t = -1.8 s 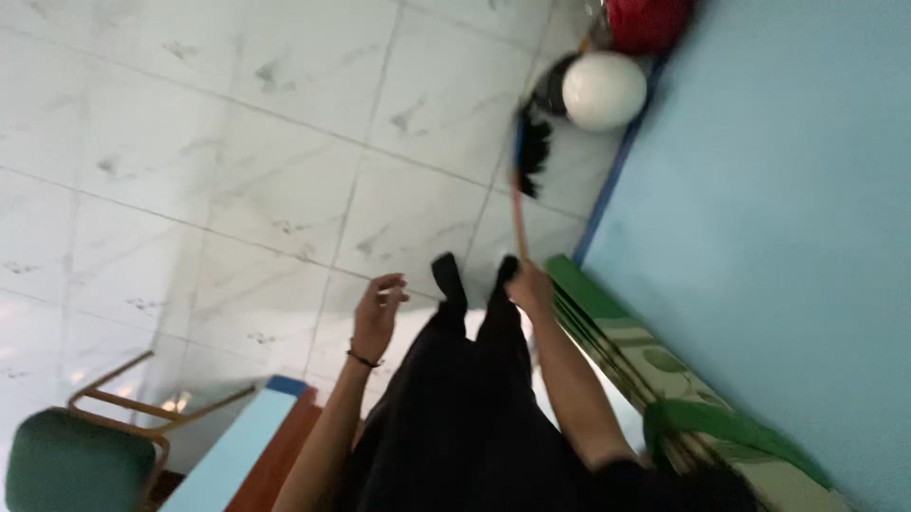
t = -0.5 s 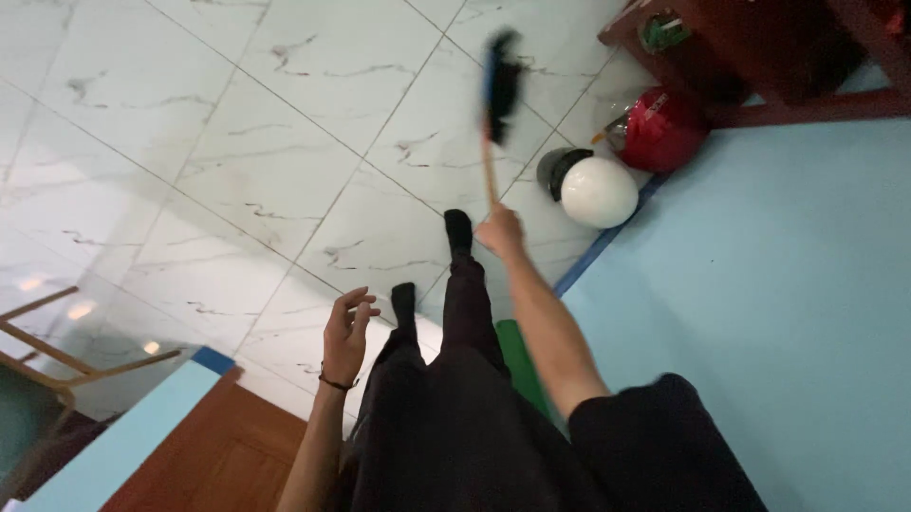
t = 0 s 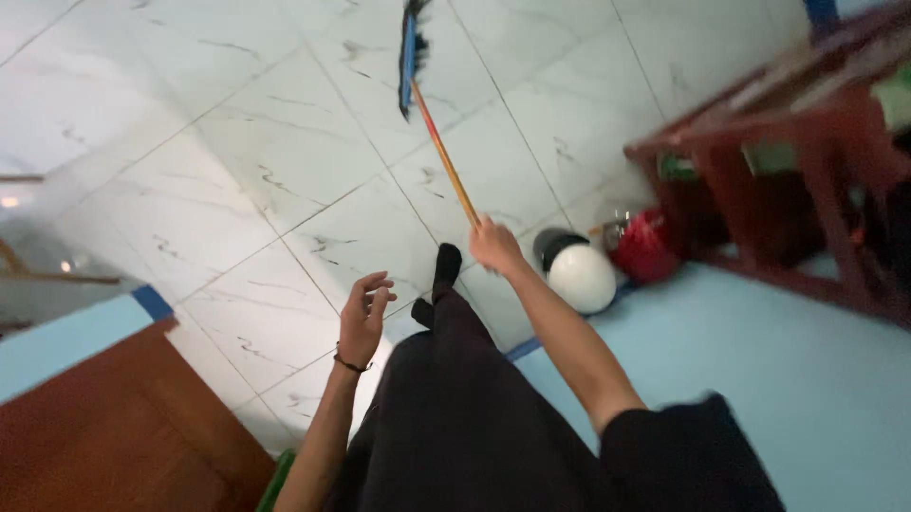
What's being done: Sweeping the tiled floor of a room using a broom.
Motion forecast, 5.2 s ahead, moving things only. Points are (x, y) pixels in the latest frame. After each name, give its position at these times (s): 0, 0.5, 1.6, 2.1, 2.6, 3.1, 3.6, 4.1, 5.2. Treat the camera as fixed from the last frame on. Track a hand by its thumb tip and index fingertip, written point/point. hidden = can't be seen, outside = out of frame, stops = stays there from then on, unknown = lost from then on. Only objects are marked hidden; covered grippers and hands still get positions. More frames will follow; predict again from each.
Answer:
broom with blue head, black bristles and orange handle: (430, 125) (356, 298) (357, 255) (344, 213) (317, 340) (282, 246) (269, 372) (243, 202) (199, 172)
left hand: (383, 290)/(383, 274) (321, 330)/(317, 316) (370, 236)/(372, 227) (352, 305)/(356, 293) (294, 337)/(297, 324) (276, 385)/(284, 373) (241, 396)/(241, 381) (167, 354)/(175, 341) (100, 267)/(110, 260)
right hand: (473, 228)/(482, 227) (434, 317)/(445, 320) (464, 204)/(476, 201) (413, 173)/(417, 171) (383, 291)/(394, 292) (345, 220)/(352, 218) (330, 317)/(336, 320) (301, 160)/(306, 158) (267, 143)/(273, 147)

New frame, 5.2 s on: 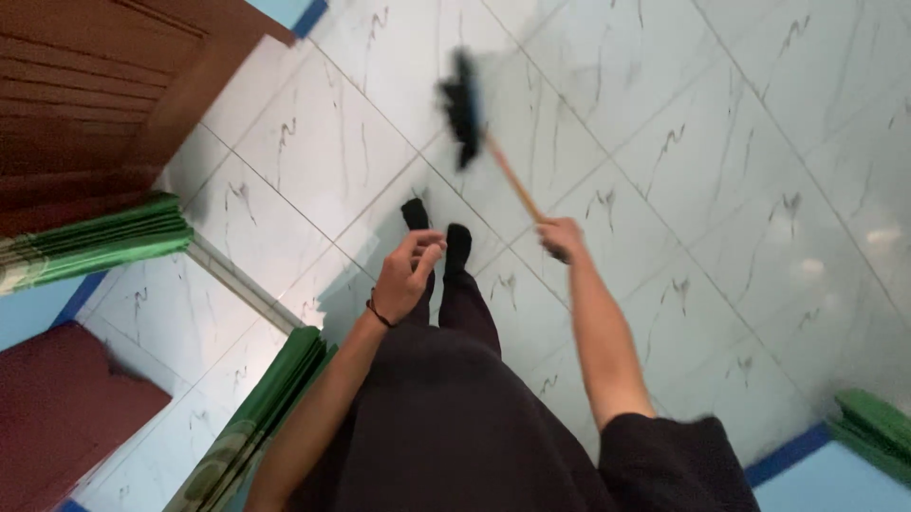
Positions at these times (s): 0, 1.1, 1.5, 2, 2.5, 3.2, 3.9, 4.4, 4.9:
broom with blue head, black bristles and orange handle: (498, 155) (506, 92) (516, 31) (382, 19) outside outside outside outside outside
left hand: (435, 244)/(439, 235) (381, 138)/(388, 149) (362, 91)/(387, 100) (379, 19)/(390, 19) outside outside outside outside outside
right hand: (539, 228)/(535, 228) (540, 172)/(540, 179) (537, 152)/(538, 162) (442, 78)/(441, 77) (651, 43)/(654, 56) (486, 12)/(491, 20) outside outside outside

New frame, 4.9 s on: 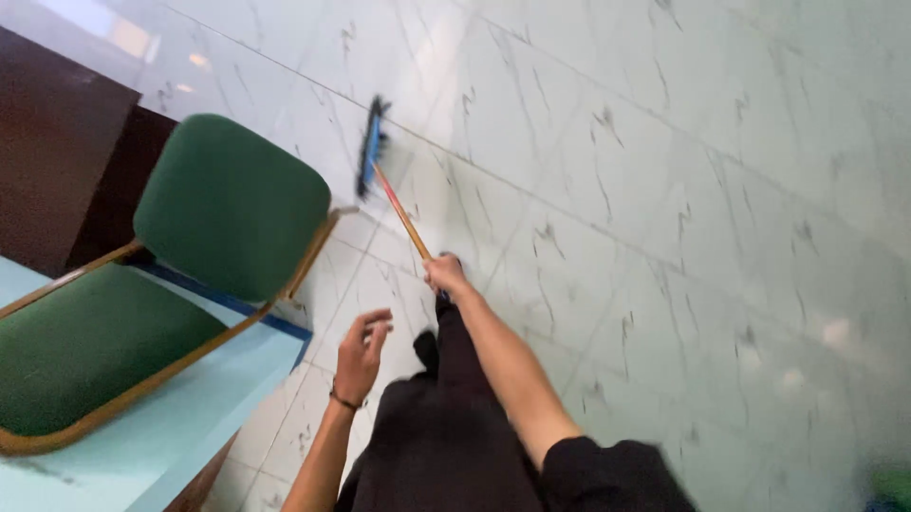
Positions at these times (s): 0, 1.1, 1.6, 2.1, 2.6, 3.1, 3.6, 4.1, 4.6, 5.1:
broom with blue head, black bristles and orange handle: (390, 193) (341, 127) (482, 76) (322, 67) (504, 122) (366, 167) (486, 220) (314, 319) (312, 291) (410, 335)
left hand: (385, 322)/(387, 309) (363, 189)/(365, 182) (316, 122)/(324, 127) (313, 112)/(324, 134) (350, 182)/(354, 180) (366, 297)/(367, 292) (341, 353)/(351, 347) (312, 429)/(322, 418) (310, 424)/(317, 413) (304, 462)/(311, 444)
right hand: (430, 262)/(432, 271) (395, 190)/(399, 200) (513, 142)/(516, 152) (373, 147)/(375, 156) (505, 201)/(504, 202) (411, 245)/(415, 256) (488, 304)/(498, 313) (382, 385)/(384, 384) (390, 344)/(396, 341) (466, 417)/(473, 416)

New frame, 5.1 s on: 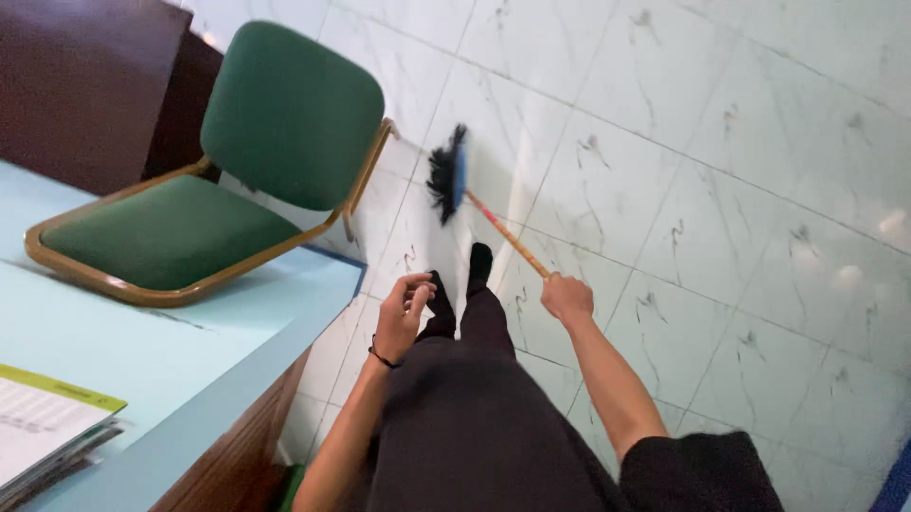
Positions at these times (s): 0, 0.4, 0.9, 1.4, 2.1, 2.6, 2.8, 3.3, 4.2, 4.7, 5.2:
broom with blue head, black bristles and orange handle: (488, 215) (404, 242) (531, 207) (497, 247) (546, 207) (580, 192) (619, 180) (572, 154) (586, 342) (579, 295) (633, 215)
left hand: (427, 289)/(428, 278) (417, 301)/(418, 287) (461, 291)/(458, 278) (510, 270)/(506, 255) (538, 238)/(537, 224) (576, 238)/(571, 216) (570, 222)/(567, 202) (547, 210)/(547, 212) (552, 269)/(550, 275) (566, 222)/(559, 231) (585, 189)/(578, 199)
right hand: (552, 285)/(556, 287) (465, 301)/(465, 308) (579, 269)/(584, 284) (548, 301)/(546, 305) (571, 286)/(572, 296) (604, 253)/(606, 267) (637, 246)/(633, 257) (575, 258)/(567, 259) (511, 431)/(498, 441) (535, 309)/(533, 317) (577, 239)/(568, 242)

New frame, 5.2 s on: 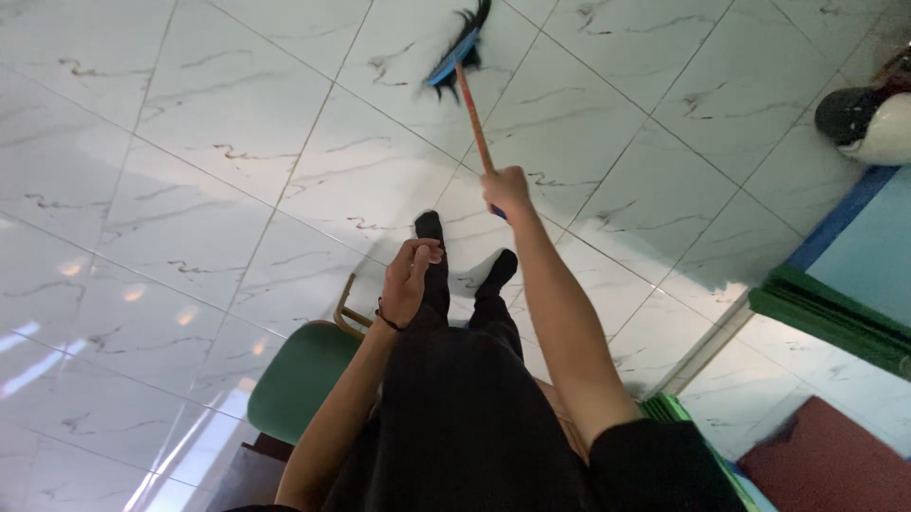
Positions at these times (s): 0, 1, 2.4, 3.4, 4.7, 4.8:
broom with blue head, black bristles and orange handle: (468, 102) (467, 128) (469, 73) (416, 78) outside outside
left hand: (424, 246)/(435, 243) (421, 244)/(432, 241) (486, 173)/(490, 168) (461, 128)/(460, 123) outside outside
right hand: (482, 180)/(483, 191) (483, 222)/(487, 222) (569, 85)/(570, 84) (513, 51)/(506, 56) outside outside

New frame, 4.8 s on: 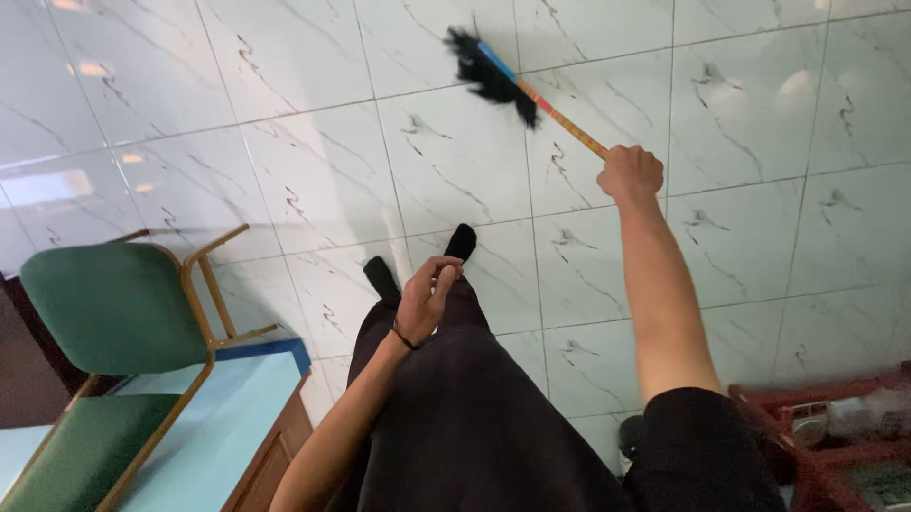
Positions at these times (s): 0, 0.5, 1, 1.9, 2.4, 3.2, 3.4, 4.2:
broom with blue head, black bristles and orange handle: (545, 105) (618, 174) (593, 294) (606, 183) (513, 221) (601, 175) (595, 282) (625, 295)
left hand: (452, 267)/(459, 261) (499, 269)/(506, 264) (472, 252)/(479, 251) (467, 222)/(474, 223) (459, 224)/(465, 226) (455, 206)/(462, 207) (481, 241)/(485, 242) (563, 332)/(565, 328)
right hand: (613, 174)/(617, 168) (686, 320)/(689, 344) (535, 332)/(555, 334) (538, 304)/(531, 307) (461, 279)/(475, 271) (535, 284)/(545, 277) (518, 354)/(521, 354) (558, 362)/(563, 351)

